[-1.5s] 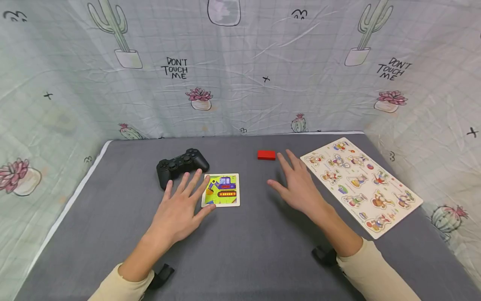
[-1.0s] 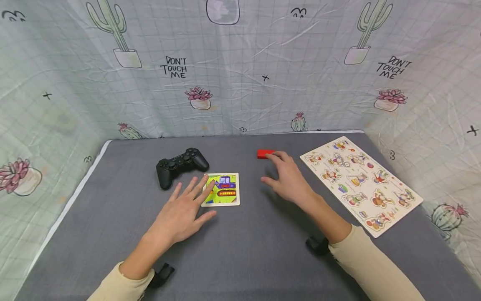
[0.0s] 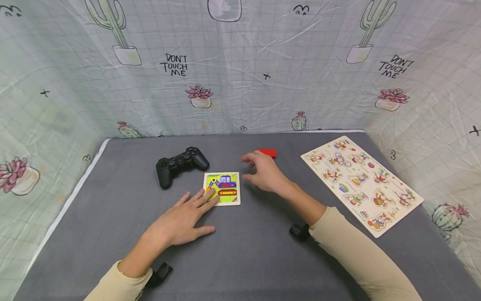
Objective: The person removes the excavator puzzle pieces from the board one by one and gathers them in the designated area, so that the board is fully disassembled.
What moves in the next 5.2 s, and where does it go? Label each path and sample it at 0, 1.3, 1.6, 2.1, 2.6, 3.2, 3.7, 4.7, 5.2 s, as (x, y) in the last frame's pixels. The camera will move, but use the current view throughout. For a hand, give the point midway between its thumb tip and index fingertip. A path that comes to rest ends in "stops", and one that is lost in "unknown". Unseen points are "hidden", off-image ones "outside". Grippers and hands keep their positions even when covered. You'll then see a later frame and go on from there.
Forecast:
green puzzle piece with excavator arm joint: (212, 179) (212, 179) (212, 179) (212, 179) (212, 179) (212, 179) (212, 178) (228, 174) (241, 172)
right hand: (240, 170) (214, 177) (212, 178) (210, 180) (209, 179) (209, 179) (209, 179) (227, 175) (240, 173)

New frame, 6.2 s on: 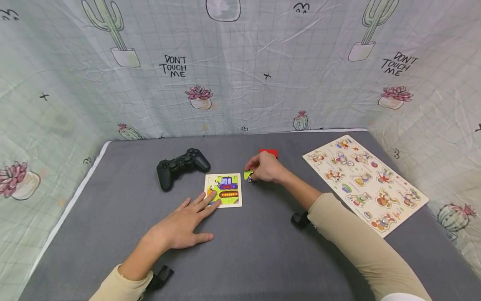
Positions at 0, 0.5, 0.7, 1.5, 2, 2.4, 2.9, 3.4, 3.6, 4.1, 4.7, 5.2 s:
right hand: (247, 175) (248, 176) (248, 176) (248, 176) (247, 173) (235, 172) (222, 177) (220, 180) stops

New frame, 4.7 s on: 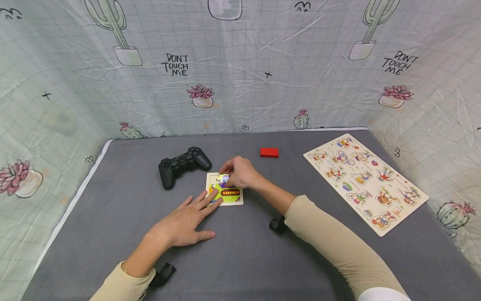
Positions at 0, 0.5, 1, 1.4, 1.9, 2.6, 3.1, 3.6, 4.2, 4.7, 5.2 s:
puzzle piece with purple excavator cab window: (223, 178) (223, 178) (223, 178) (223, 178) (224, 178) (235, 174) (247, 171) (259, 171) (264, 172) stops
right hand: (221, 181) (221, 181) (220, 180) (220, 181) (222, 180) (233, 175) (246, 172) (258, 171) (263, 173) stops

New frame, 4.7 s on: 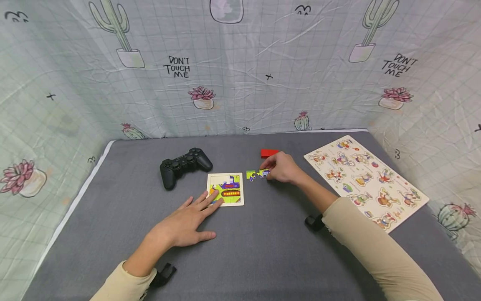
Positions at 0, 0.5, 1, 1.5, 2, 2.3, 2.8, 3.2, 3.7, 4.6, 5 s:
right hand: (264, 174) (263, 175) (264, 174) (257, 172) (238, 175) (232, 178) (231, 181) stops

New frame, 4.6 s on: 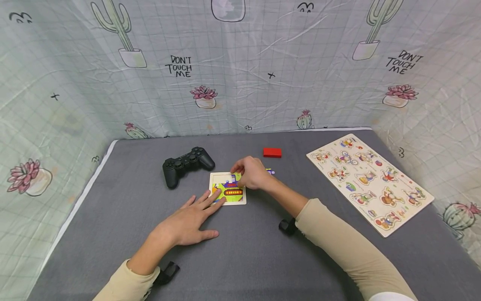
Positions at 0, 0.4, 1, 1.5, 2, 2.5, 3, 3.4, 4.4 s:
green corner puzzle piece with cab rear: (238, 177) (237, 177) (238, 177) (244, 174) (255, 172) (269, 168) (280, 170) stops
right hand: (232, 181) (231, 181) (232, 180) (240, 176) (252, 174) (267, 171) (277, 172) stops

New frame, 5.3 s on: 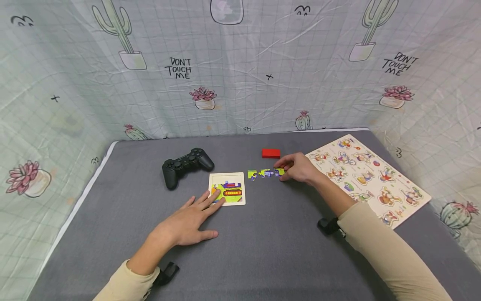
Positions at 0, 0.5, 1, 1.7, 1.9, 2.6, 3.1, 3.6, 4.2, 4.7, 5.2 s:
right hand: (277, 173) (272, 169) (252, 170) (225, 181) (220, 184) (216, 189) stops

